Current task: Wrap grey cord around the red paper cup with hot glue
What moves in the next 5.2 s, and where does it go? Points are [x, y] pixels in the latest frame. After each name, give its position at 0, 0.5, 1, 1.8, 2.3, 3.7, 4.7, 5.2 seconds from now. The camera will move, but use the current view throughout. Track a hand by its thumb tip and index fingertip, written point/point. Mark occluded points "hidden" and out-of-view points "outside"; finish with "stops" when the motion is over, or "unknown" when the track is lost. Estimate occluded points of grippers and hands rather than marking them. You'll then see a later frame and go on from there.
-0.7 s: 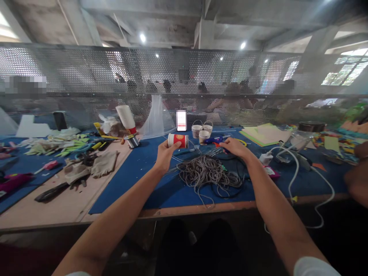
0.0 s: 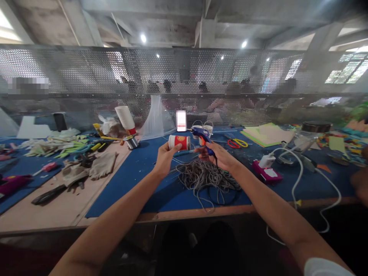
red and white paper cup: [179, 143] [173, 140] [175, 140] [175, 140] [175, 140] [174, 140] stops
blue hot glue gun: [204, 137] [206, 134] [207, 135] [204, 143] [204, 143] [203, 145] stops
left hand: [182, 145]/[181, 143] [176, 141]/[175, 141] [178, 141]/[177, 141] [177, 142]/[177, 141] [178, 141]/[177, 140] stops
right hand: [205, 143]/[202, 145] [206, 144]/[207, 140] [205, 146]/[205, 145] [200, 149]/[202, 150] [200, 149]/[202, 148] [200, 150]/[202, 149] stops

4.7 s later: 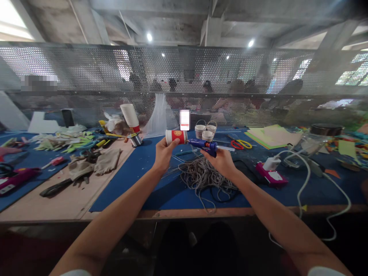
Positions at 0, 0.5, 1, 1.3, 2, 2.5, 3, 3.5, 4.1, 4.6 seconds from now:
red and white paper cup: [176, 137] [176, 137] [179, 140] [180, 141] [181, 142] [181, 142] [183, 143] [187, 146] stops
blue hot glue gun: [205, 146] [205, 146] [208, 139] [212, 137] [221, 149] hidden hidden hidden hidden hidden
left hand: [179, 139]/[178, 137] [179, 139]/[178, 137] [181, 140]/[181, 139] [182, 141]/[182, 140] [183, 142]/[182, 141] [184, 143]/[184, 141] [185, 144]/[185, 143] [192, 147]/[190, 148] stops
right hand: [202, 152]/[204, 147] [202, 152]/[204, 148] [207, 145]/[207, 147] [214, 140]/[213, 147] [222, 149]/[226, 155] [208, 145]/[208, 144] [199, 146]/[199, 148] [201, 145]/[200, 145] stops

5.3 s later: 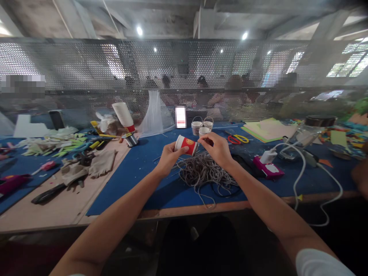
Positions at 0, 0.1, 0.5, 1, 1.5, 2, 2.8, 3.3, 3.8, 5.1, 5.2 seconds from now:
right hand: [200, 141]/[200, 142] [200, 140]/[200, 142] [200, 141]/[200, 142] [201, 141]/[200, 142] [200, 141]/[201, 142] [200, 141]/[201, 143] [199, 143]/[199, 142] [200, 144]/[197, 142] [202, 144]/[199, 141] [223, 151]/[231, 155] [222, 150]/[229, 154]

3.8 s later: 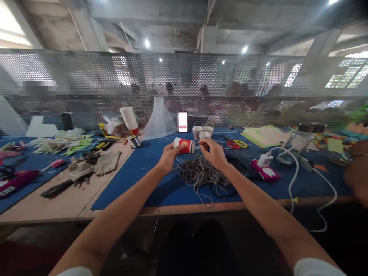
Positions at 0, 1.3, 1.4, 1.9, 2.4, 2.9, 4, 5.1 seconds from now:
red and white paper cup: [184, 146] [182, 146] [182, 146] [183, 145] [183, 144] [183, 143] [178, 139] [178, 139]
blue hot glue gun: hidden [217, 151] [217, 151] [221, 141] [215, 131] [211, 128] [206, 143] [204, 143]
right hand: [201, 146]/[199, 143] [222, 154]/[229, 158] [221, 154]/[227, 158] [223, 145]/[226, 150] [218, 139]/[220, 137] [208, 136]/[210, 138] [201, 148]/[203, 149] [201, 148]/[202, 146]

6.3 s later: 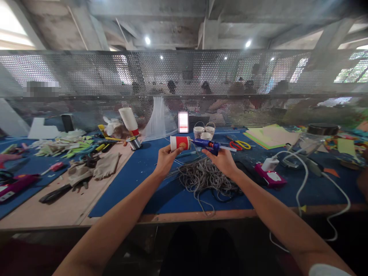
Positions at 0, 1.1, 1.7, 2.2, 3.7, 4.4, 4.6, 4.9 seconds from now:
red and white paper cup: [181, 143] [182, 144] [181, 147] [181, 148] [184, 148] stops
left hand: [184, 148]/[183, 147] [185, 149]/[185, 146] [182, 147]/[182, 146] [180, 146]/[181, 146] [186, 149]/[186, 149] [188, 151]/[189, 152] stops
right hand: [204, 151]/[206, 153] [205, 149]/[206, 151] [212, 143]/[210, 147] [215, 146]/[221, 151] [199, 147]/[199, 147] stops

